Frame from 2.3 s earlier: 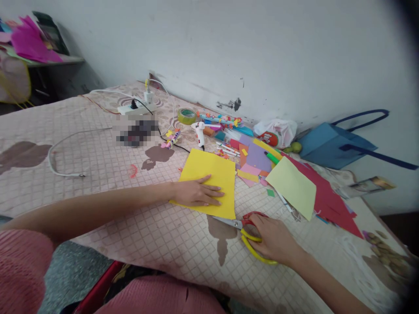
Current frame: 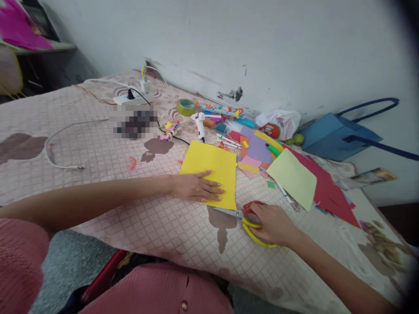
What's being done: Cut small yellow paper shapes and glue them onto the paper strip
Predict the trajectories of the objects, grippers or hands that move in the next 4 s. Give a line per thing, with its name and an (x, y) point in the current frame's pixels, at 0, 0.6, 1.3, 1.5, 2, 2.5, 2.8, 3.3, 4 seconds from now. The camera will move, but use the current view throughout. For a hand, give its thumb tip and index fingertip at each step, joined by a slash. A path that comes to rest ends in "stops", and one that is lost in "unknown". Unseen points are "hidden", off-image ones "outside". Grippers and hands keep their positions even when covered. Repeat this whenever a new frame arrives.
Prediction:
left hand: (206, 202)/(225, 202) (207, 202)/(225, 202) (207, 202)/(225, 202) (207, 202)/(225, 202) (207, 202)/(225, 202) (203, 195)/(221, 197) stops
right hand: (249, 224)/(249, 214) (248, 224)/(249, 214) (247, 224)/(247, 214) (246, 223)/(245, 214) (246, 224)/(246, 215) (246, 223)/(244, 213) (242, 222)/(244, 212) stops

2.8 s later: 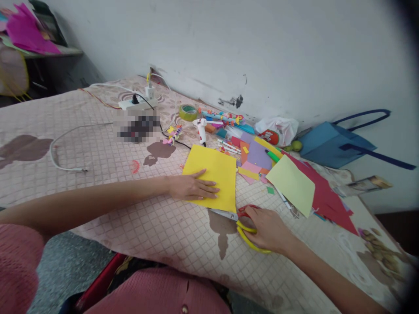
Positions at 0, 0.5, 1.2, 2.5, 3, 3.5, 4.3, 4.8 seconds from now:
scissors with red and yellow handles: (238, 220) (237, 219) (236, 218) (233, 215) (230, 215) (229, 214) stops
left hand: (203, 200)/(221, 200) (203, 200)/(220, 202) (203, 199)/(220, 201) (203, 199)/(220, 200) (203, 200)/(220, 200) (203, 199)/(220, 200) (203, 198)/(220, 198) (190, 194)/(207, 192)
right hand: (243, 227)/(244, 218) (242, 227)/(243, 216) (240, 225)/(242, 216) (236, 223)/(238, 213) (234, 222)/(237, 212) (231, 221)/(234, 212) stops

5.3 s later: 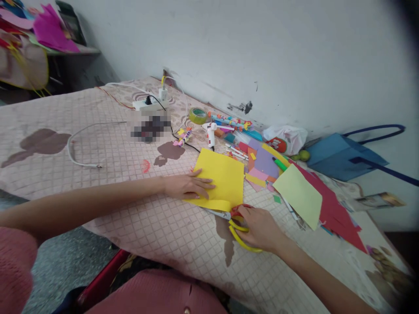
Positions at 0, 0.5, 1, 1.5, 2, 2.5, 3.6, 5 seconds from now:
scissors with red and yellow handles: (232, 218) (230, 218) (229, 217) (227, 216) (224, 215) (221, 213) (217, 211) (252, 192)
left hand: (199, 198)/(210, 202) (199, 197)/(210, 201) (199, 198)/(210, 201) (199, 198)/(210, 202) (198, 198)/(210, 202) (199, 198)/(210, 202) (198, 198)/(208, 202) (207, 189)/(215, 188)
right hand: (234, 227)/(238, 217) (233, 227)/(236, 217) (232, 226)/(234, 215) (230, 225)/(233, 215) (226, 224)/(230, 213) (222, 222)/(226, 211) (219, 220)/(222, 209) (247, 203)/(252, 197)

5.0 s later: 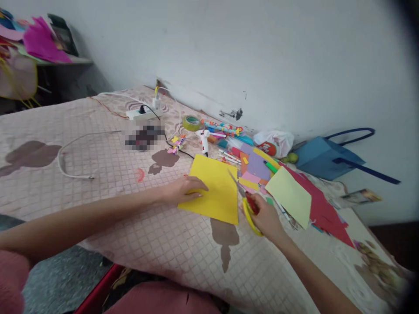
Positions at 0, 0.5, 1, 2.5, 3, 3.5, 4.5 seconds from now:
scissors with red and yellow handles: (245, 195) (242, 182) (285, 167) (272, 181) stops
yellow paper sheet: (212, 188) (215, 183) (257, 167) (271, 173) stops
yellow paper strip: (208, 213) (217, 213) (215, 193) (234, 201) (234, 192) (228, 198) (236, 209)
left hand: (202, 195)/(210, 193) (205, 213)/(207, 207) (220, 195)/(213, 194) (229, 207)/(233, 203) (233, 197)/(233, 197) (231, 200)/(227, 184) (233, 201)/(235, 204)
right hand: (241, 207)/(246, 201) (237, 184)/(239, 182) (283, 166)/(285, 163) (250, 182)/(245, 186) (228, 196)/(228, 205) (238, 195)/(230, 205) (237, 196)/(234, 198)

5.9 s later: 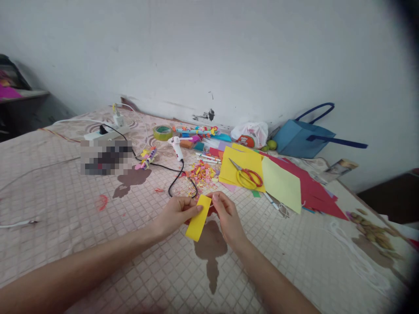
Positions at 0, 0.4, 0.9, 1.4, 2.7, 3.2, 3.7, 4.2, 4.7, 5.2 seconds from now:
yellow paper strip: (198, 218) (197, 221) (195, 222) (195, 223) (192, 227) (193, 225) (201, 209) (208, 204) (208, 204) (193, 175)
left hand: (205, 207)/(200, 217) (205, 207)/(200, 212) (204, 206)/(197, 212) (203, 205)/(197, 209) (204, 209)/(198, 213) (206, 212)/(202, 215) (204, 211)/(203, 215) (203, 214)/(206, 212) (204, 220)/(207, 214) (194, 194)/(198, 188)
right hand: (214, 197)/(207, 200) (207, 202)/(206, 207) (207, 202)/(207, 208) (208, 201)/(207, 211) (206, 205)/(206, 215) (205, 207)/(209, 214) (214, 197)/(215, 203) (221, 192)/(222, 198) (222, 191)/(223, 198) (199, 212)/(204, 197)

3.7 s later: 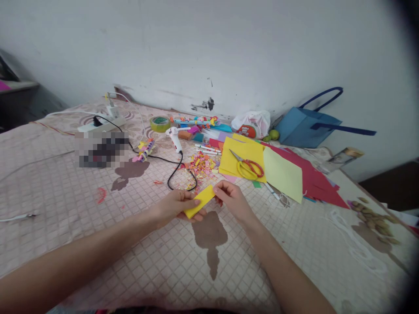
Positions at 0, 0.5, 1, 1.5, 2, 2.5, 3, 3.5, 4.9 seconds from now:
yellow paper strip: (200, 201) (207, 195) (207, 195) (191, 166) (186, 162) (190, 166) (207, 183) stops
left hand: (204, 202)/(203, 206) (203, 205)/(205, 203) (203, 211)/(206, 205) (193, 185)/(197, 179) (188, 179)/(190, 172) (191, 182)/(193, 177) (205, 204)/(204, 203) (206, 205)/(200, 208) (204, 202)/(205, 209)
right hand: (214, 188)/(215, 194) (221, 183)/(222, 189) (222, 182)/(223, 188) (198, 204)/(203, 188) (230, 169)/(227, 179) (216, 162)/(216, 170) (206, 183)/(204, 187) (220, 174)/(221, 181) (208, 184)/(207, 191)

